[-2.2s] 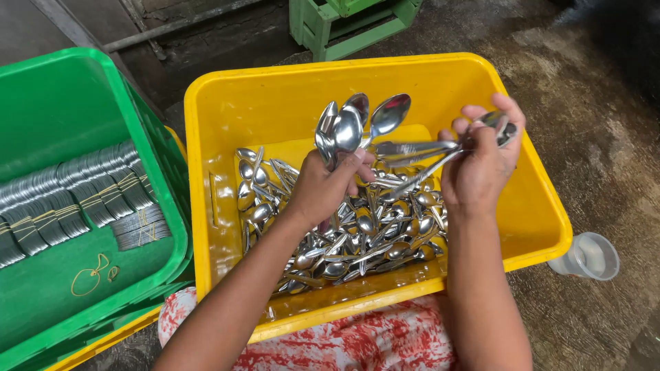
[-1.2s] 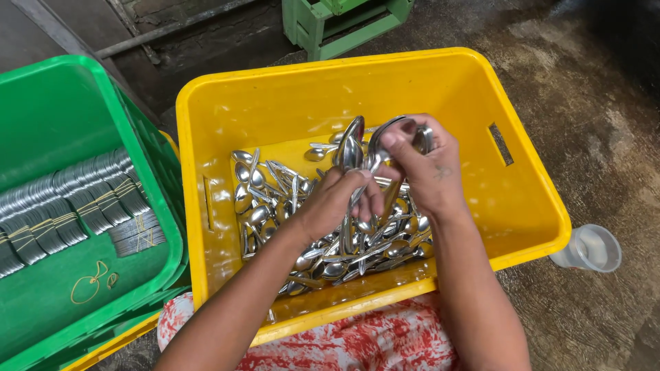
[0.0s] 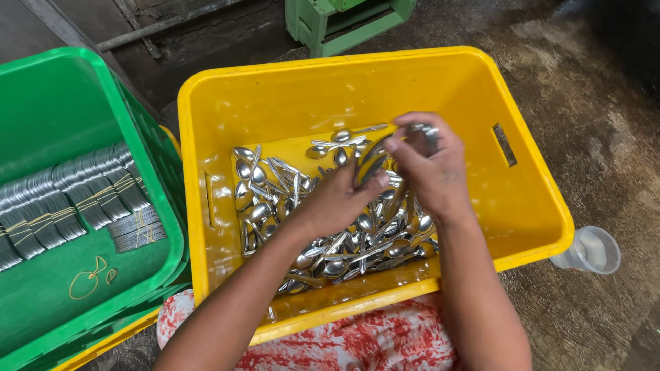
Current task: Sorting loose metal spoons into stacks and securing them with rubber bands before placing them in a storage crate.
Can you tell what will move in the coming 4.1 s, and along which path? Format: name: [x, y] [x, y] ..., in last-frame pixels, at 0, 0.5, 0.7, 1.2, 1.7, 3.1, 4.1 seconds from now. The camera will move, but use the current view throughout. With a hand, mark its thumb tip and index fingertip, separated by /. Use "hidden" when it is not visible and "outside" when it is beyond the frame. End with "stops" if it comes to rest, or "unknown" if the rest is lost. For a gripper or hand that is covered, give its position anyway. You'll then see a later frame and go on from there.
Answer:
nested stack of metal spoons: [412, 149] [454, 142] [481, 136] [388, 152] [421, 147] [388, 170] [394, 158]
handful of loose metal spoons: [367, 167] [373, 177] [361, 158] [380, 184] hidden hidden hidden
left hand: [382, 172]/[377, 189] [384, 174]/[395, 186] [355, 150]/[391, 163] [379, 183]/[376, 155] [340, 141]/[344, 120] [301, 204]/[301, 207] [327, 169]/[330, 174]
right hand: [383, 144]/[397, 122] [497, 107]/[500, 111] [525, 117]/[519, 103] [362, 157]/[367, 135] [450, 111]/[460, 94] [380, 169]/[366, 159] [386, 159]/[376, 140]

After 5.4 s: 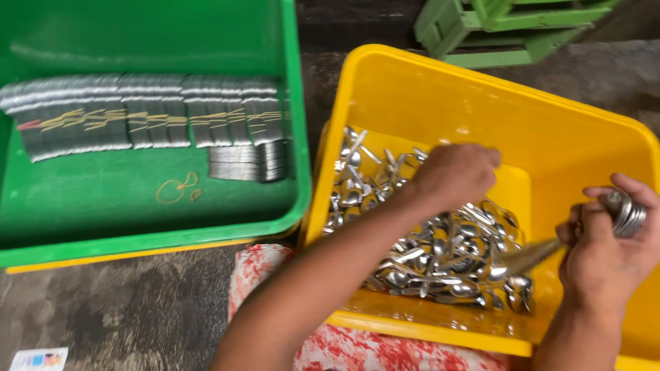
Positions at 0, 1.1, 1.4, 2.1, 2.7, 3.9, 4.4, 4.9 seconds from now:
nested stack of metal spoons: [583, 232] [595, 253] [584, 252] [574, 251] stops
left hand: [481, 173]/[481, 176] [552, 260]/[587, 257] [541, 258]/[551, 244] [559, 277]/[533, 277] [551, 272]/[543, 276] [550, 276]/[536, 279] stops
right hand: [593, 210]/[627, 181] outside/[657, 228] [644, 223]/[638, 213] [599, 234]/[596, 201] [633, 248]/[603, 192] [608, 253]/[593, 194] [598, 253]/[590, 195] [602, 251]/[592, 195]

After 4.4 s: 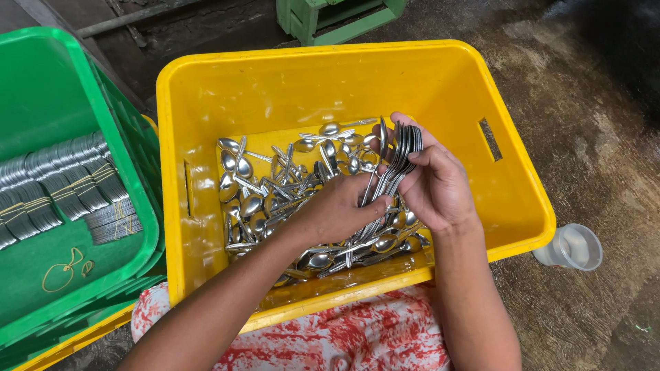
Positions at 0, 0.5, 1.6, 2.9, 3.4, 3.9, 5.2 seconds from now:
nested stack of metal spoons: [394, 170] [396, 169] [399, 169] [410, 170] [421, 162] [421, 169] [412, 186]
left hand: [383, 201]/[381, 206] [383, 202]/[378, 208] [385, 202]/[377, 206] [395, 201]/[386, 194] [390, 191]/[382, 195] [402, 204]/[392, 217] [329, 152]/[323, 153]
right hand: [412, 162]/[394, 114] [414, 159]/[396, 114] [410, 159]/[397, 115] [421, 141]/[425, 113] [427, 128]/[436, 109] [421, 146]/[428, 118] [415, 157]/[422, 131]

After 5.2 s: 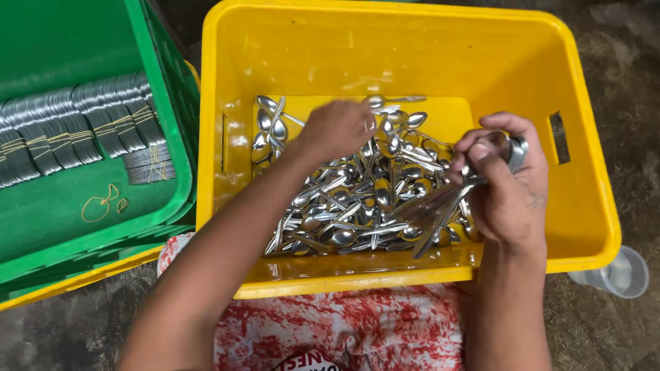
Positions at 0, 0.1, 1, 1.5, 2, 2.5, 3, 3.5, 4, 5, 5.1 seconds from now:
nested stack of metal spoons: [464, 183] [469, 187] [465, 176] [471, 171] [435, 174] [498, 163] [519, 180] [466, 184] [497, 178] [483, 179] [482, 178]
left hand: [370, 130]/[363, 130] [325, 165]/[329, 154] [381, 133]/[379, 133] [321, 167]/[322, 163] [363, 155]/[366, 167] [397, 87]/[401, 120] [393, 128]/[375, 121] [484, 94]/[471, 108] [384, 146]/[385, 149] [366, 187]/[381, 183] [374, 171]/[390, 179]
right hand: [475, 151]/[490, 121] [489, 153]/[504, 130] [535, 144]/[534, 125] [506, 133]/[519, 122] [453, 127]/[471, 128] [540, 146]/[570, 131] [540, 133]/[558, 122] [479, 155]/[492, 123] [528, 137]/[545, 134] [501, 136]/[521, 128] [495, 135]/[512, 128]

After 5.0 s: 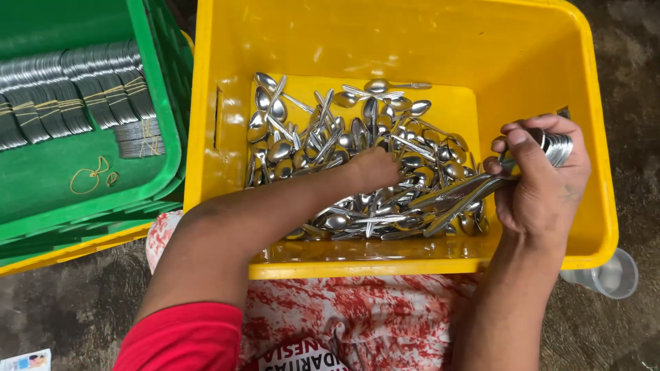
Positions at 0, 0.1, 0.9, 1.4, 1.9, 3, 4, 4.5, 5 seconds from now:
nested stack of metal spoons: [495, 177] [493, 176] [497, 167] [485, 176] [449, 169] [506, 173] [503, 177] [491, 177] [481, 172]
single metal spoon: hidden hidden hidden hidden hidden hidden hidden [401, 124] [482, 161]
left hand: [370, 179]/[385, 175] [379, 163]/[396, 172] [330, 186]/[345, 156] [347, 131]/[344, 142] [447, 65]/[460, 50] [331, 176]/[347, 159] [389, 151]/[382, 147] [406, 119]/[406, 113] [493, 156]/[451, 137]
right hand: [518, 133]/[540, 125] [511, 132]/[531, 125] [570, 139]/[585, 112] [499, 137]/[522, 112] [511, 125]/[503, 115] [564, 135]/[575, 125] [532, 146]/[563, 110] [517, 142]/[540, 112] [503, 148]/[530, 110]

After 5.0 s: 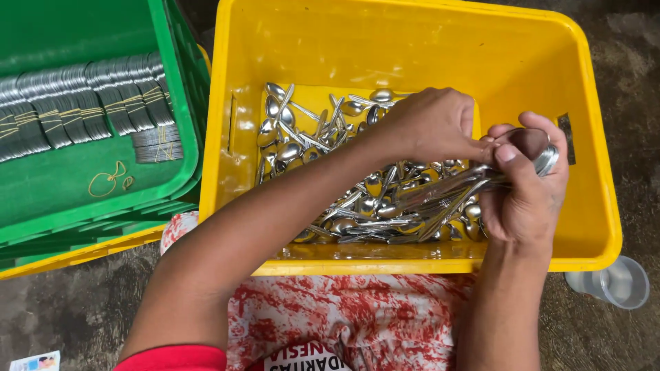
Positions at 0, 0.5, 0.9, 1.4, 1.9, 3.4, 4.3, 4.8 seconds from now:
nested stack of metal spoons: [485, 177] [497, 177] [479, 174] [504, 169] [516, 177] [505, 195] [552, 182] [507, 175]
single metal spoon: hidden hidden [419, 93] [520, 145] [509, 152] hidden hidden hidden
left hand: [496, 162]/[456, 144] [327, 164]/[331, 164] [391, 46]/[388, 43] [445, 112]/[452, 103] [437, 125]/[447, 118] [518, 193]/[532, 92] [386, 180]/[391, 179] [468, 199]/[462, 207]
right hand: [505, 154]/[530, 119] [532, 143]/[566, 121] [510, 136]/[533, 126] [555, 142]/[592, 133] [552, 193]/[604, 154] [546, 181]/[562, 140] [602, 151]/[625, 133] [556, 145]/[566, 121]

